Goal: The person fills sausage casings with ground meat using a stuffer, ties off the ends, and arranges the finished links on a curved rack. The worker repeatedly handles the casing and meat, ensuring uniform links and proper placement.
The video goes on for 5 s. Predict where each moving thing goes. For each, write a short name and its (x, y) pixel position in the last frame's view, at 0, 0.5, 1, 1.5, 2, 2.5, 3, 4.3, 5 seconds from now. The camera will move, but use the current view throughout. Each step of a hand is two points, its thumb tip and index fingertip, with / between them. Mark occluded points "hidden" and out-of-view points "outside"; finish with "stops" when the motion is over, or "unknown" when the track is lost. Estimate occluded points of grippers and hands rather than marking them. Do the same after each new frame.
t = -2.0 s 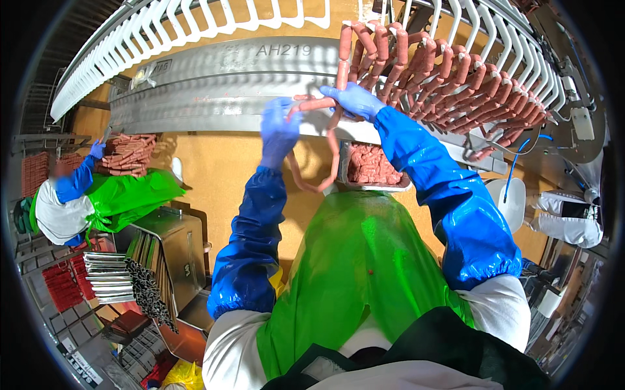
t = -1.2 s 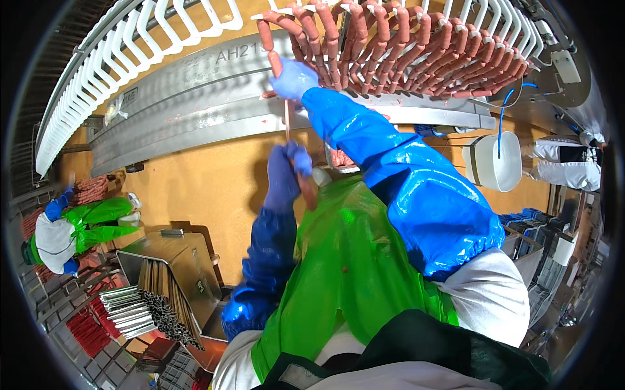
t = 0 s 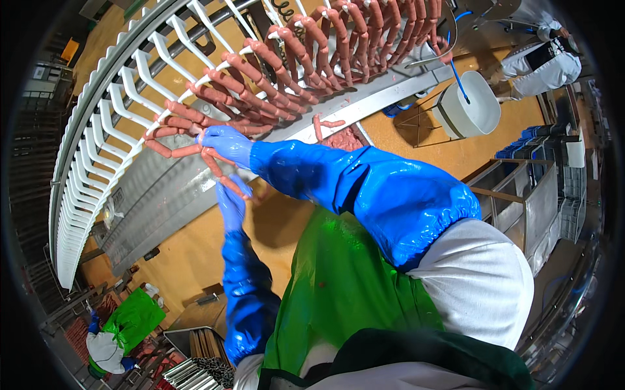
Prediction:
long chain of pink sausage links: (278, 83) (272, 81) (293, 78) (298, 74) (304, 77) (293, 71) (288, 75) (292, 78) (279, 75)
small knife: hidden hidden hidden hidden hidden outside (391, 43) hidden hidden
left hand: (220, 180)/(235, 187) (119, 184)/(127, 197) (195, 155)/(186, 155) (353, 39)/(350, 43) (362, 66)/(362, 74) (364, 66)/(359, 71) (341, 78)/(342, 84) (315, 50)/(300, 49) (311, 94)/(314, 91)
right hand: (201, 149)/(202, 158) (303, 127)/(300, 127) (446, 85)/(442, 89) outside outside (426, 5)/outside (395, 46)/(381, 42) (379, 70)/(383, 77) (303, 95)/(321, 102)

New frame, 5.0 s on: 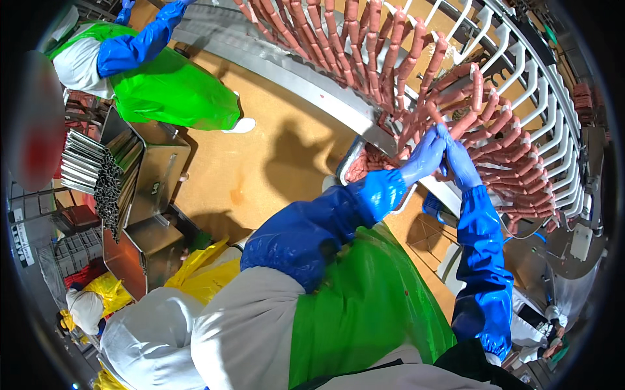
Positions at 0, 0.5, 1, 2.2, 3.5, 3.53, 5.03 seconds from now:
long chain of pink sausage links: (430, 97) (448, 111) (458, 115) (444, 110) (455, 113) (451, 109) (538, 164)
left hand: (441, 137)/(442, 137) (437, 154)/(440, 150) (469, 147)/(471, 139) (417, 136)/(413, 145) (412, 106)/(414, 115) (413, 108)/(414, 116) (498, 189)/(488, 186)
right hand: (438, 130)/(433, 147) (439, 129)/(441, 132) (457, 145)/(453, 137) (408, 129)/(404, 117) (584, 168)/(582, 172) (583, 171)/(582, 174) (588, 187)/(591, 185)

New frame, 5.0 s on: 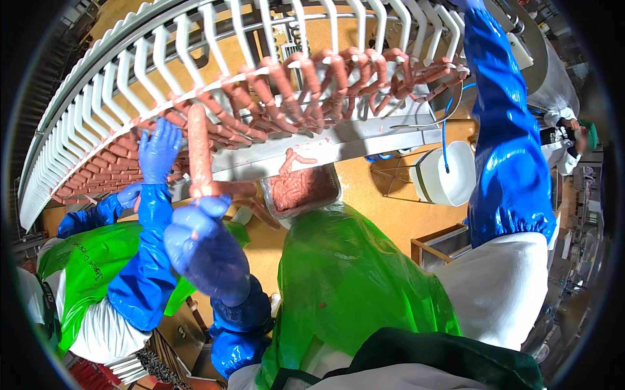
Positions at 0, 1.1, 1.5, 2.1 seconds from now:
short string of sausage links: (210, 185) (344, 205) (371, 197) (496, 345)
left hand: (191, 243)/(202, 234) (324, 187)/(330, 181) (335, 182)/(337, 171) (430, 223)/(428, 221)
right hand: outside (344, 188)/(357, 207) (370, 217)/(370, 209) (510, 349)/(507, 342)

